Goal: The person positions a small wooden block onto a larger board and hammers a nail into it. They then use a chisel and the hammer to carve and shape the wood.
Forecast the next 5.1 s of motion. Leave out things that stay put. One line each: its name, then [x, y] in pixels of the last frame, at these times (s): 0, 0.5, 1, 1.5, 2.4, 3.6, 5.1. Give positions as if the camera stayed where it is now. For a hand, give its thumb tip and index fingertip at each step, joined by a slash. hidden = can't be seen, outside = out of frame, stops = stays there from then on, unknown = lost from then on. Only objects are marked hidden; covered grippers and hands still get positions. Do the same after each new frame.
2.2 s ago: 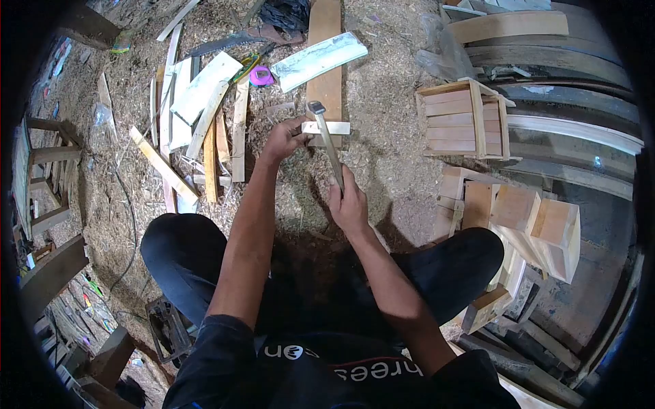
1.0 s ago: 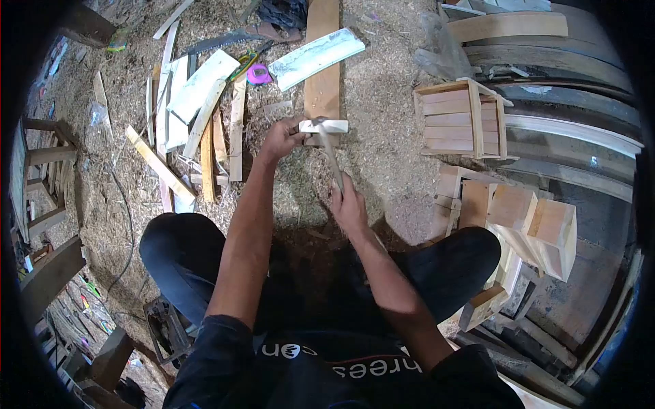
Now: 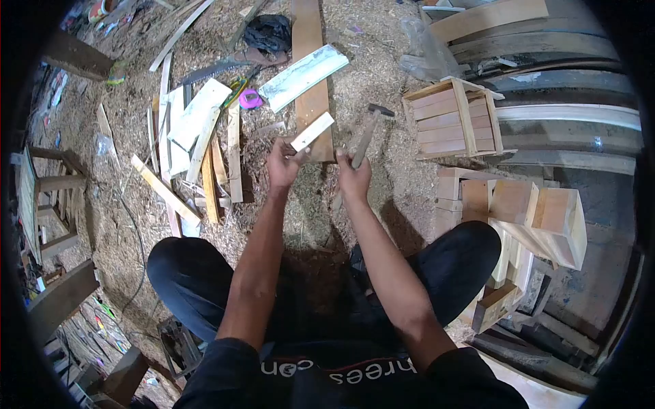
hammer with wooden handle: [364, 141] [347, 113] [336, 156] [326, 155] [325, 160] [341, 152] [356, 159]
small pale wooden block: [312, 132] [325, 135] [304, 127] [302, 129] [308, 133] stops
left hand: [307, 150]/[298, 141] [310, 138]/[307, 129] [295, 111]/[302, 110] [289, 110]/[297, 112] [297, 122]/[304, 122] [303, 151]/[302, 132] [296, 148]/[300, 133]
right hand: [340, 151]/[347, 157] [330, 134]/[333, 128] [332, 186]/[338, 177] [327, 192]/[335, 177] [327, 192]/[337, 179] [347, 172]/[344, 170] [350, 176]/[348, 175]

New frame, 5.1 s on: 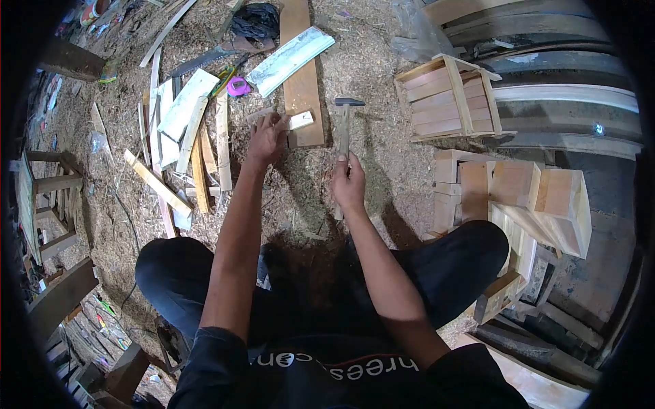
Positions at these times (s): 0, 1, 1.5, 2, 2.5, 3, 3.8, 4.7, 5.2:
hammer with wooden handle: [345, 141] [339, 149] [328, 148] [332, 150] [328, 147] [325, 133] [325, 133] [326, 143] [331, 136]
small pale wooden block: [297, 122] [311, 122] stops
left hand: [284, 133]/[288, 118] [305, 131]/[305, 115] stops
right hand: [339, 158]/[338, 157] [334, 175]/[344, 159] [327, 177]/[332, 170] [332, 176]/[328, 176] [332, 174]/[333, 177] [328, 163]/[330, 160] [324, 167]/[329, 165] [328, 172]/[331, 173] [328, 170]/[327, 171]

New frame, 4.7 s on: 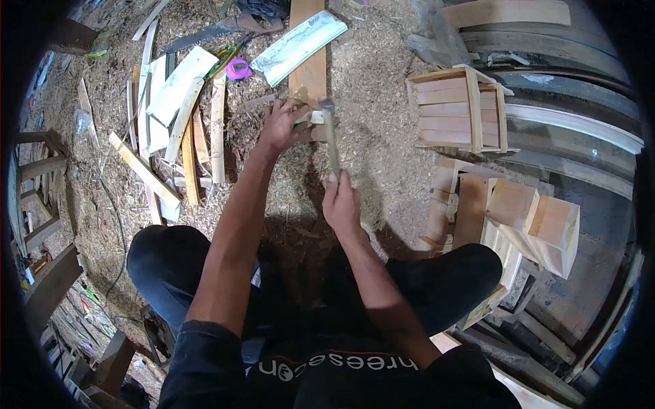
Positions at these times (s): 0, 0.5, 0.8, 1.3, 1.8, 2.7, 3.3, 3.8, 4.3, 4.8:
hammer with wooden handle: [333, 144] [341, 139] [342, 141] [315, 155] [325, 154] [337, 145] [325, 164] [345, 139] [360, 128] [338, 163]
right hand: [332, 176]/[334, 176] [334, 177]/[332, 176] [338, 177]/[339, 175] [317, 185]/[324, 180] [321, 183]/[328, 178] [332, 180]/[336, 178] [345, 180]/[354, 185] [367, 155]/[380, 151] [361, 154]/[353, 162] [339, 177]/[320, 187]

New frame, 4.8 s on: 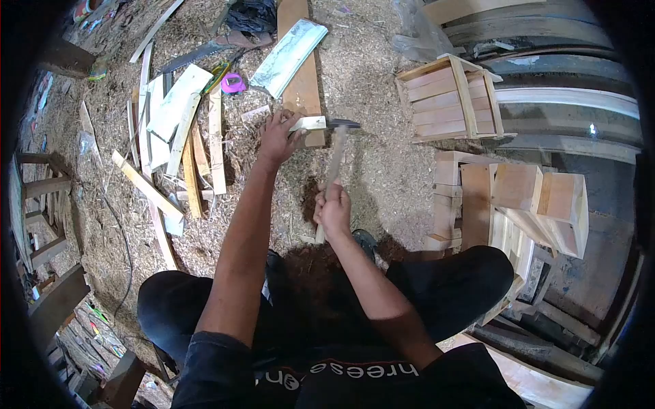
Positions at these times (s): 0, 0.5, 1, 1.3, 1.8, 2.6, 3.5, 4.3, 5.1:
hammer with wooden handle: [336, 164] [331, 162] [329, 154] [329, 154] [337, 147] [326, 159] [337, 154] [352, 138] [350, 132]
right hand: [338, 177]/[320, 189] [332, 176]/[319, 188] [328, 186]/[334, 183] [329, 188]/[335, 185] [332, 182]/[337, 174] [343, 180]/[351, 182] [345, 179]/[352, 182] [370, 153]/[381, 148] [370, 146]/[384, 143]

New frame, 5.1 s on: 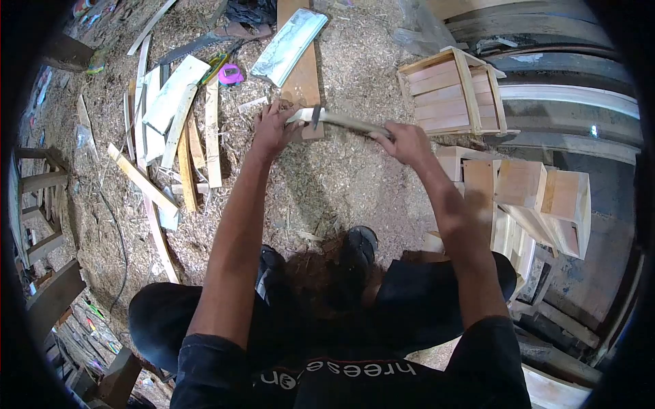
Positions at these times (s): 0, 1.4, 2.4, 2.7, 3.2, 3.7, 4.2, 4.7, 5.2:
hammer with wooden handle: [350, 124] [332, 147] [326, 152] [339, 145] [343, 136] [350, 124] [341, 135] [337, 144] [339, 146]
right hand: [371, 138]/[385, 136] [329, 180]/[332, 182] [340, 176]/[345, 180] [361, 162]/[373, 159] [367, 154]/[375, 147] [365, 151]/[375, 149] [342, 168]/[347, 173] [331, 179]/[338, 179] [341, 178]/[348, 178]

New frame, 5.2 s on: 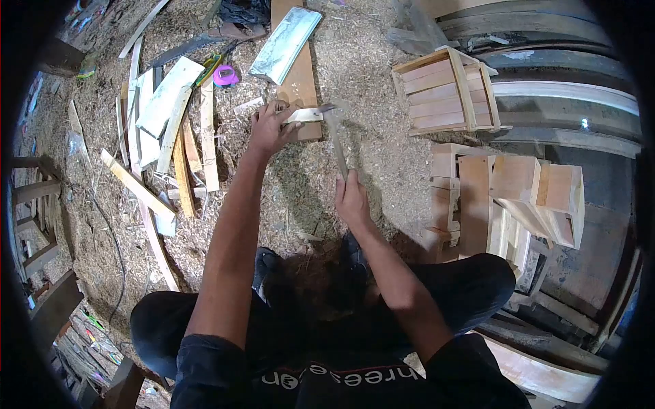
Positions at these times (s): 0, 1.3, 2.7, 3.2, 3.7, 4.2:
hammer with wooden handle: [337, 146] [336, 146] [335, 125] [328, 145] [314, 153] [321, 150]
left hand: [298, 125]/[295, 109] [297, 126]/[295, 107] [294, 129]/[297, 111] [292, 98]/[274, 93] [293, 93]/[274, 94] [292, 95]/[277, 100]
right hand: [340, 178]/[346, 178] [342, 179]/[351, 175] [361, 142]/[374, 142] [327, 178]/[330, 187] [324, 183]/[328, 196] [325, 184]/[328, 196]

